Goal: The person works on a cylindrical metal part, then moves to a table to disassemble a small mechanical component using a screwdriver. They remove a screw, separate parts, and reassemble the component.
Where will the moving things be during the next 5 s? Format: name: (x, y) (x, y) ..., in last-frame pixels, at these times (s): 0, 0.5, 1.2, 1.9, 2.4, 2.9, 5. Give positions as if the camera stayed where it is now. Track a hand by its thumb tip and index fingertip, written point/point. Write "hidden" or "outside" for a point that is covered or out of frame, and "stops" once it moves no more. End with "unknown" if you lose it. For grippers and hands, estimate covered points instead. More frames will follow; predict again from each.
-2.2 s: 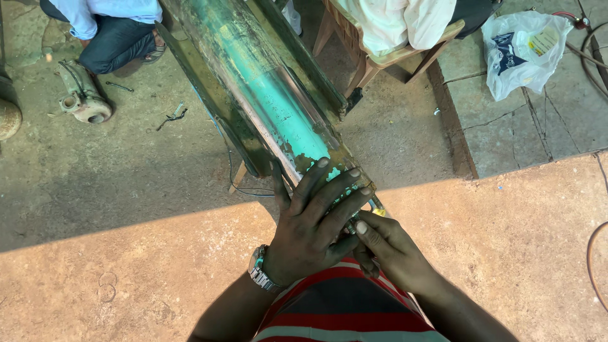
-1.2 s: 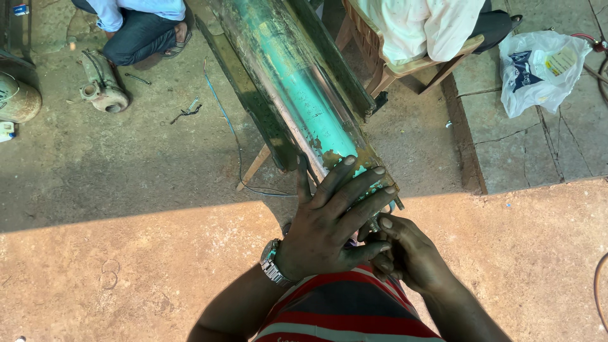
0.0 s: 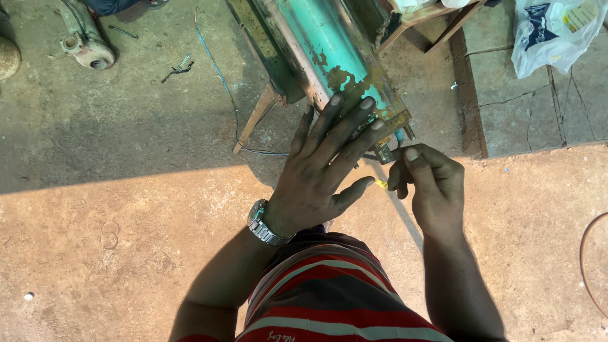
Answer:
left hand: (371, 183)/(374, 127) (281, 186)/(278, 167) (138, 243)/(140, 244) (117, 112)/(116, 114) (98, 16)/(104, 21) outside unknown
right hand: (413, 153)/(392, 159) (404, 165)/(415, 166) (175, 133)/(179, 131) outside outside outside outside

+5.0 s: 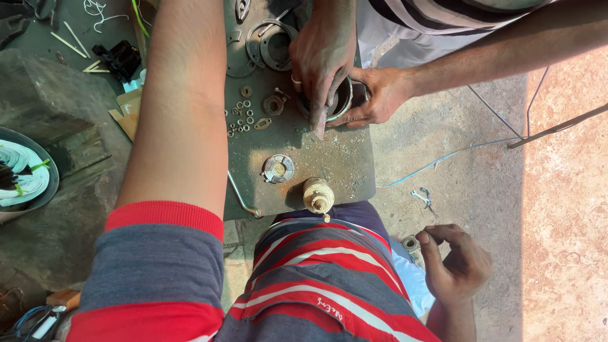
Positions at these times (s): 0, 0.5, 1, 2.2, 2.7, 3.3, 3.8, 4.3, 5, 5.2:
green and yellow screwdriver: hidden hidden (225, 57) (385, 163) (365, 180) (367, 183) (364, 184) (369, 186) (368, 190) (365, 190)
small white bottle with nozzle: (318, 196) (318, 196) (318, 196) (321, 194) (200, 111) (185, 86) (197, 100) stops
right hand: (423, 232)/(432, 232) (431, 215)/(439, 213) (421, 193)/(430, 192) (378, 176)/(375, 158) (367, 195)/(359, 171) (369, 197)/(363, 175) (367, 198)/(358, 177) (371, 200)/(362, 179) (372, 205)/(361, 182) (371, 205)/(360, 184)

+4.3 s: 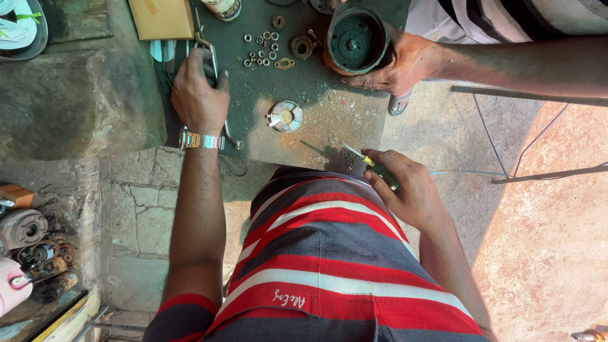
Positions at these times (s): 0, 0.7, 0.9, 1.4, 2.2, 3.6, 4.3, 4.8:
green and yellow screwdriver: (370, 162) (367, 165) (364, 165) (361, 163) (355, 162) (346, 157) stops
round segmented metal bearing disc: (285, 116) (285, 116) (285, 116) (285, 116) (258, 100) stops
left hand: (226, 73)/(207, 54) (221, 77)/(200, 50) (224, 77)/(206, 59) (302, 131)/(280, 83) (269, 114)/(256, 69) (265, 113)/(256, 79) stops
right hand: (367, 176)/(364, 154) (367, 181)/(363, 157) (366, 181)/(361, 158) (362, 179)/(357, 154) (359, 179)/(352, 153) (346, 170)/(340, 144) (345, 172)/(340, 150) (350, 171)/(344, 151)

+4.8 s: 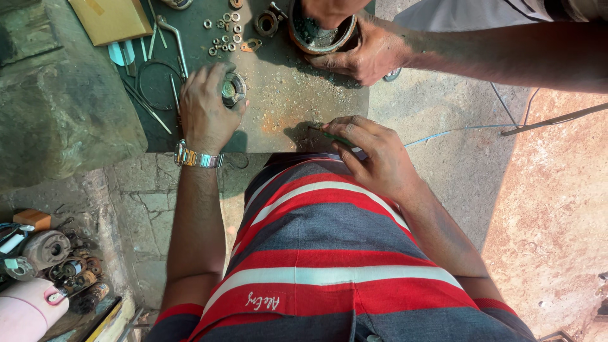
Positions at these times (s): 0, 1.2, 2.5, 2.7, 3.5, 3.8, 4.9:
green and yellow screwdriver: (333, 136) (295, 97) (288, 84) (286, 93) (259, 119) (258, 120) (295, 116)
round segmented metal bearing disc: (232, 89) (233, 102) (243, 112) (240, 108) (241, 109) (239, 110) (247, 116)
left hand: (246, 104)/(227, 67) (251, 118)/(229, 67) (262, 129)/(246, 87) (258, 125)/(239, 79) (260, 123)/(238, 72) (263, 128)/(232, 72) (267, 131)/(247, 92)
right hand: (338, 149)/(329, 129) (324, 124)/(313, 114) (301, 107)/(301, 85) (305, 115)/(294, 87) (277, 145)/(258, 120) (282, 146)/(254, 127) (307, 133)/(304, 112)

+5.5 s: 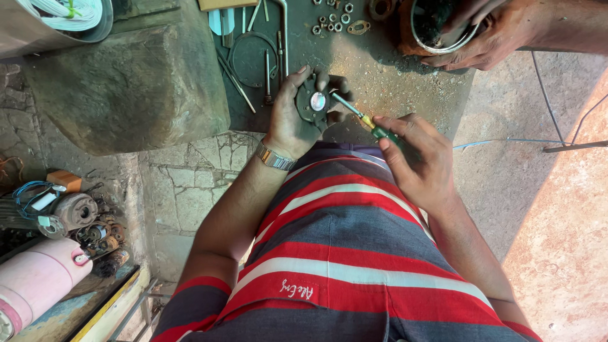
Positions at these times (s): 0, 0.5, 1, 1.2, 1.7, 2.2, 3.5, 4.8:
green and yellow screwdriver: (369, 123) (352, 133) (339, 120) (341, 119) (339, 116) (335, 117) (337, 118) (335, 127)
round segmented metal bearing disc: (314, 101) (308, 91) (306, 85) (308, 82) (306, 77) (311, 84) (312, 90) (303, 93)
left hand: (300, 68)/(320, 87) (287, 60)/(317, 68) (282, 58)/(304, 71) (284, 56)/(306, 69) (282, 53)/(304, 63) (288, 60)/(305, 70) (291, 57)/(313, 74) (281, 61)/(311, 73)
right hand: (381, 141)/(379, 120) (367, 155)/(360, 135) (356, 143)/(348, 124) (357, 141)/(349, 125) (354, 139)/(347, 119) (350, 140)/(342, 121) (351, 145)/(347, 119) (350, 149)/(343, 129)

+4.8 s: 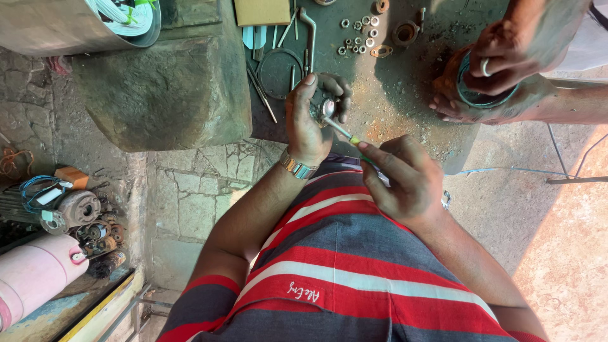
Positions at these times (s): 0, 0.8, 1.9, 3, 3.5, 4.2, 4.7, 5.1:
green and yellow screwdriver: (354, 142) (362, 132) (387, 130) (378, 136) (375, 133) (377, 138) (367, 141) (381, 139)
round segmented metal bearing disc: (325, 107) (334, 112) (333, 122) (329, 113) (321, 108) (322, 108) (327, 111) (332, 117)
left hand: (307, 77)/(334, 90) (322, 81)/(356, 92) (332, 98)/(375, 98) (317, 87)/(363, 76) (309, 87)/(350, 70) (303, 82)/(346, 76) (313, 85)/(355, 81) (330, 91)/(365, 97)
right hand: (366, 164)/(362, 144) (374, 154)/(368, 135) (395, 149)/(396, 131) (387, 154)/(389, 139) (384, 152)/(385, 137) (382, 154)/(389, 132) (379, 161)/(378, 143) (393, 155)/(390, 138)

